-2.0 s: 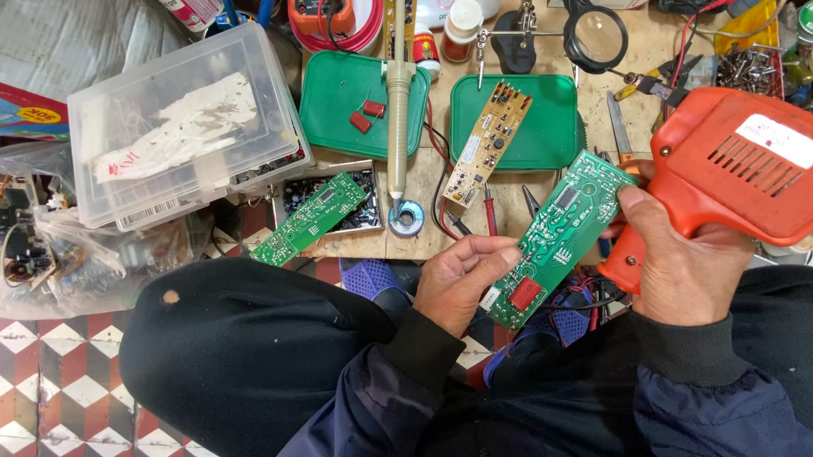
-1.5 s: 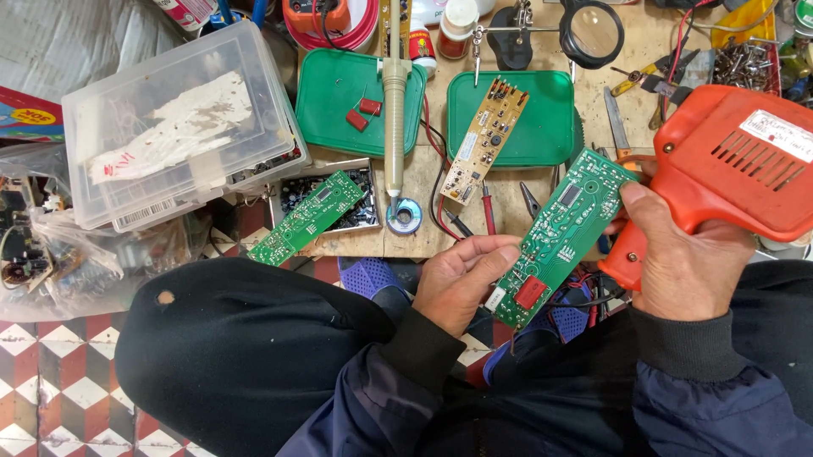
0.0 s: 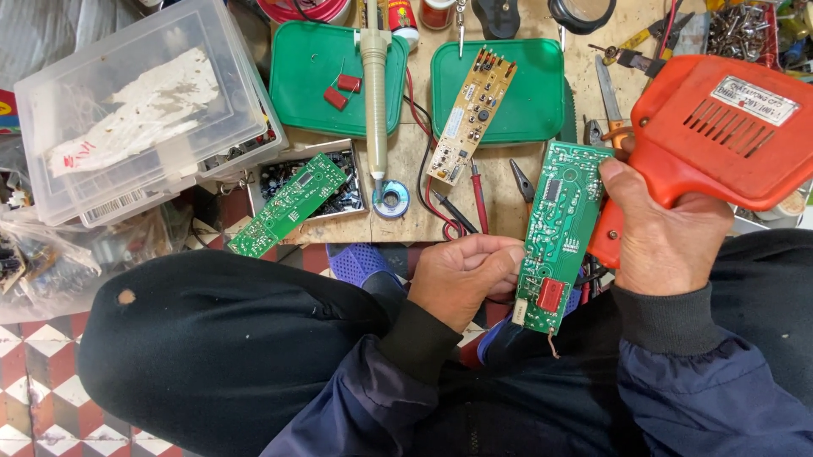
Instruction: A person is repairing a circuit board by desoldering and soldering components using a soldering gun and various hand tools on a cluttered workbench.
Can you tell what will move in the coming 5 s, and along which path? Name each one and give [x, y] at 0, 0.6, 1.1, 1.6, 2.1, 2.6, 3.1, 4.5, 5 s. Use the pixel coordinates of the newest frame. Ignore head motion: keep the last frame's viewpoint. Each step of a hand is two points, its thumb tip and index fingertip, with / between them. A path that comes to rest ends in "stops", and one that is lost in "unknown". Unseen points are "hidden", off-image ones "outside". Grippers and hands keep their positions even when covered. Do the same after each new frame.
green circuit board with red capacitor: [560, 236] [564, 238] [519, 225] [499, 208] [486, 199] [535, 186] [535, 108] [520, 118] [532, 101]
orange soldering gun: [714, 137] [725, 138] [774, 155] outside [796, 161] [797, 169] outside stops
left hand: [513, 259]/[521, 251] [521, 262]/[527, 255] [493, 247]/[494, 239] [479, 233]/[475, 228] [466, 223]/[466, 219] [519, 203]/[513, 200] [519, 138]/[517, 132] [499, 122]/[497, 124] [497, 90]/[493, 102]
right hand: [616, 170]/[649, 140] [615, 169]/[649, 143] [669, 169]/[696, 144] outside [793, 158]/[760, 187] [775, 190]/[806, 206] [762, 221]/[762, 180] [621, 182]/[631, 150] [619, 172]/[625, 148]

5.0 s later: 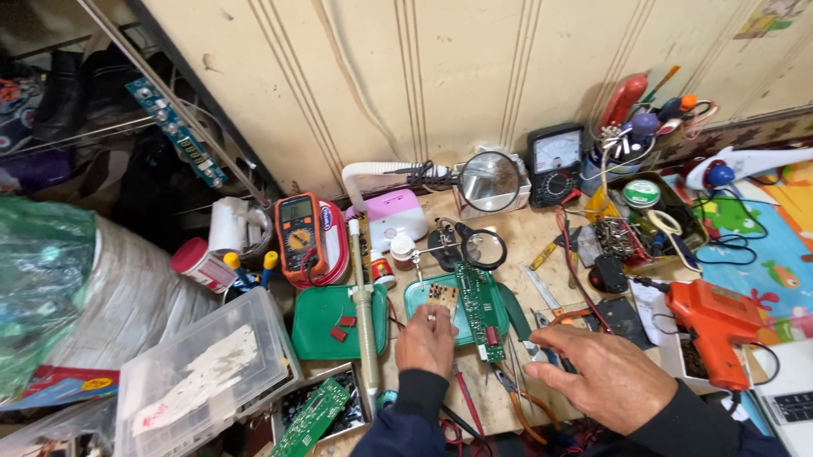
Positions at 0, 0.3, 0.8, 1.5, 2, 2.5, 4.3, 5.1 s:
short white wire: hidden hidden hidden hidden hidden hidden [648, 175] [665, 185]
left hand: [444, 312]/[446, 319] [368, 237]/[371, 210] [421, 233]/[427, 217] [398, 217]/[393, 216] [355, 229]/[347, 232] [334, 219]/[329, 235] [247, 230]/[262, 221] unknown
right hand: [533, 368]/[539, 344] [543, 369]/[546, 345] [590, 389]/[570, 376] [557, 380]/[556, 350] [532, 357]/[538, 343] [542, 358]/[548, 352] [671, 147]/[660, 151] [673, 157]/[668, 159]

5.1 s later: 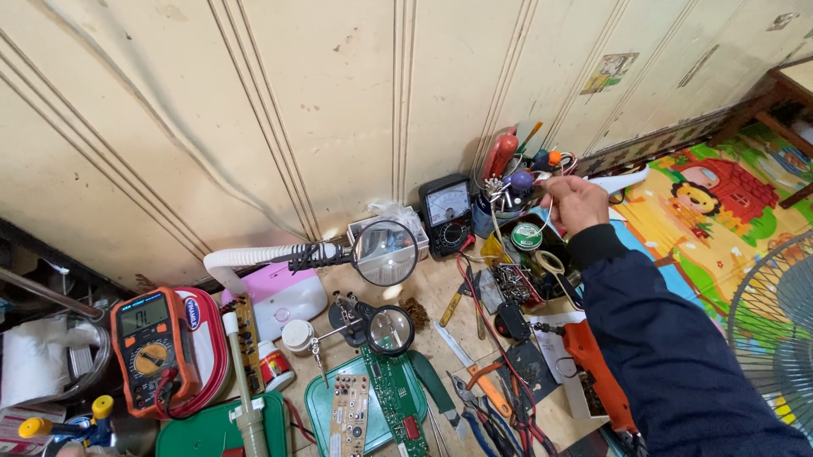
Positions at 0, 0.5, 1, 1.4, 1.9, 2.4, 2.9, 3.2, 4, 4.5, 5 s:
short white wire: [546, 213] [519, 222] outside outside outside outside outside outside outside outside outside
right hand: [548, 186]/[544, 188] [534, 254]/[525, 251] outside outside outside outside outside outside outside outside outside

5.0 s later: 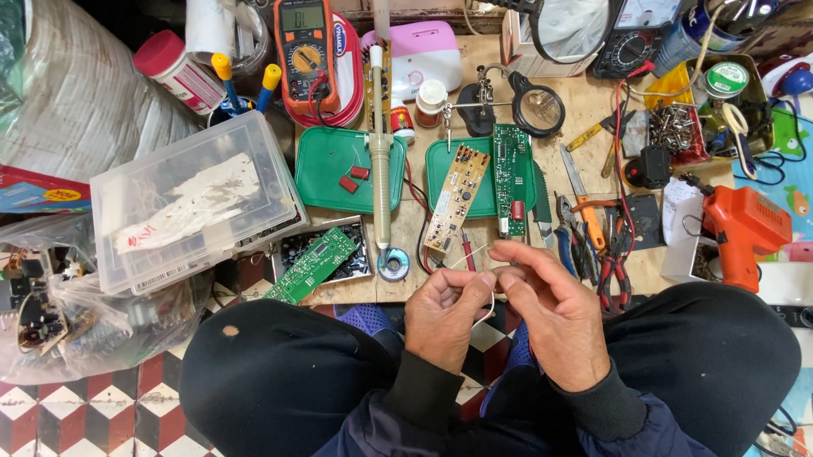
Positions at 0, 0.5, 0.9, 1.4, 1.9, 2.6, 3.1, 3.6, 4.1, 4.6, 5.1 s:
short white wire: [486, 273] [482, 273] [482, 274] [480, 275] [479, 274] [479, 274] [481, 274] [479, 272] [480, 272] [472, 261] [475, 269]
left hand: [484, 283]/[480, 285] [482, 282]/[478, 286] [481, 281]/[477, 283] [479, 282]/[475, 285] [478, 284]/[473, 287] [476, 285]/[470, 284] [475, 286]/[474, 280] [476, 289]/[471, 283] [478, 292]/[473, 285] [479, 293]/[473, 287] [482, 299]/[474, 293]
right hand: [506, 285]/[496, 250] [500, 283]/[487, 254] [497, 283]/[488, 254] [496, 284]/[485, 259] [503, 272]/[489, 256] [495, 273]/[485, 272] [498, 271]/[488, 268] [505, 273]/[484, 257] [496, 278]/[480, 270] [504, 292]/[499, 261] [497, 299]/[489, 281]

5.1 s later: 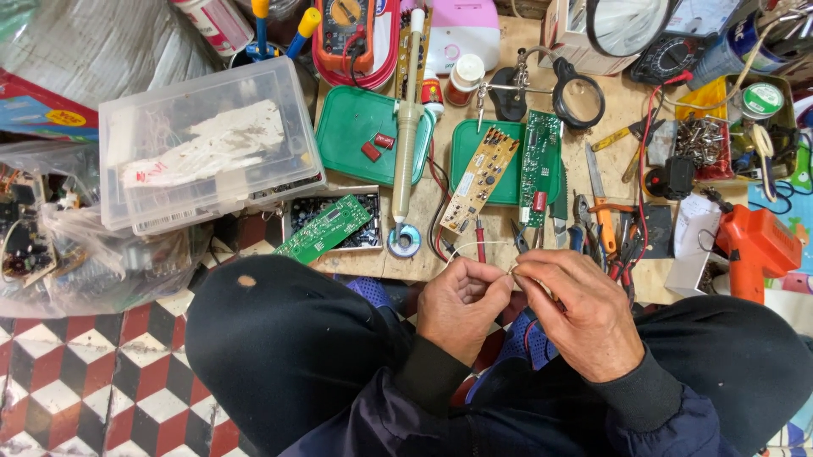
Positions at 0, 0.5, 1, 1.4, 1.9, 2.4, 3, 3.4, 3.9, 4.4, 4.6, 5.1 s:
green circuit board with red capacitor: [539, 169] [539, 169] [549, 163] [541, 178] [528, 149] [538, 141] [530, 152] [518, 166] [505, 181] [533, 164] [548, 172] [575, 162]
tan circuit board with green underside: [480, 179] [480, 179] [480, 179] [480, 179] [480, 179] [480, 179] [480, 179] [480, 179] [494, 168] [461, 194] [467, 181] [492, 174]
short white wire: [506, 256] [458, 277] [435, 276] [452, 250] [425, 223] [492, 234] [500, 229] [487, 240] [489, 255] [465, 235] [451, 218] [451, 166]
left hand: [507, 287]/[499, 281] [452, 264]/[450, 256] [424, 257]/[422, 250] [442, 232]/[440, 227] [411, 202]/[408, 196] [489, 225]/[482, 218] [497, 215]/[488, 213] [485, 226]/[477, 223] [488, 238]/[481, 235] [487, 223]/[480, 223] [475, 204]/[468, 203] [476, 198]/[468, 192]
right hand: [527, 288]/[521, 270] [558, 225]/[577, 211] [532, 209]/[568, 193] [554, 230]/[580, 197] [573, 196]/[578, 133] [580, 196]/[591, 128] [575, 202]/[580, 138] [565, 200]/[558, 150] [550, 193]/[528, 156] [572, 187]/[561, 149] [584, 194]/[574, 157] [612, 193]/[608, 154]

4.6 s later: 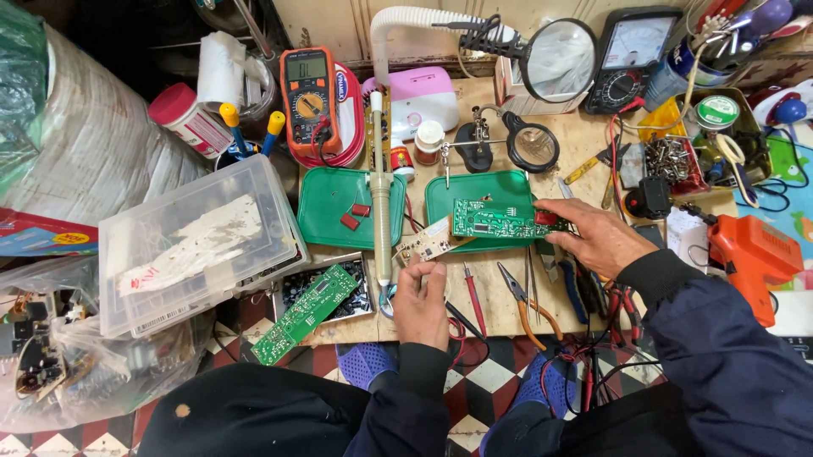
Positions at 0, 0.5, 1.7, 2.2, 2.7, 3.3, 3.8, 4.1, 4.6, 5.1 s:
green circuit board with red capacitor: [511, 220] [533, 207] [492, 203] [480, 202] [472, 215] stops
tan circuit board with green underside: [432, 241] [463, 225] [423, 277] [423, 277] hidden hidden hidden hidden hidden hidden
short white wire: [420, 282] [420, 225] [333, 259] [470, 294] [446, 306] [452, 310] [420, 311] [438, 341] [474, 372] [478, 375]
left hand: [441, 265]/[436, 264] [449, 252]/[441, 247] [319, 256]/[310, 258] [478, 299]/[472, 294] [439, 300]/[434, 295] [447, 298]/[439, 302] [408, 302]/[405, 292] [429, 331]/[419, 308] [465, 374]/[471, 348] [464, 365]/[474, 346]
right hand: [550, 236]/[534, 201] [576, 232]/[565, 195] [535, 226]/[526, 188] [528, 222]/[517, 185] [518, 227]/[500, 195] [421, 251]/[414, 224] [451, 278]/[434, 270] [463, 322]/[450, 296] [504, 352]/[490, 344] [528, 354]/[512, 333]

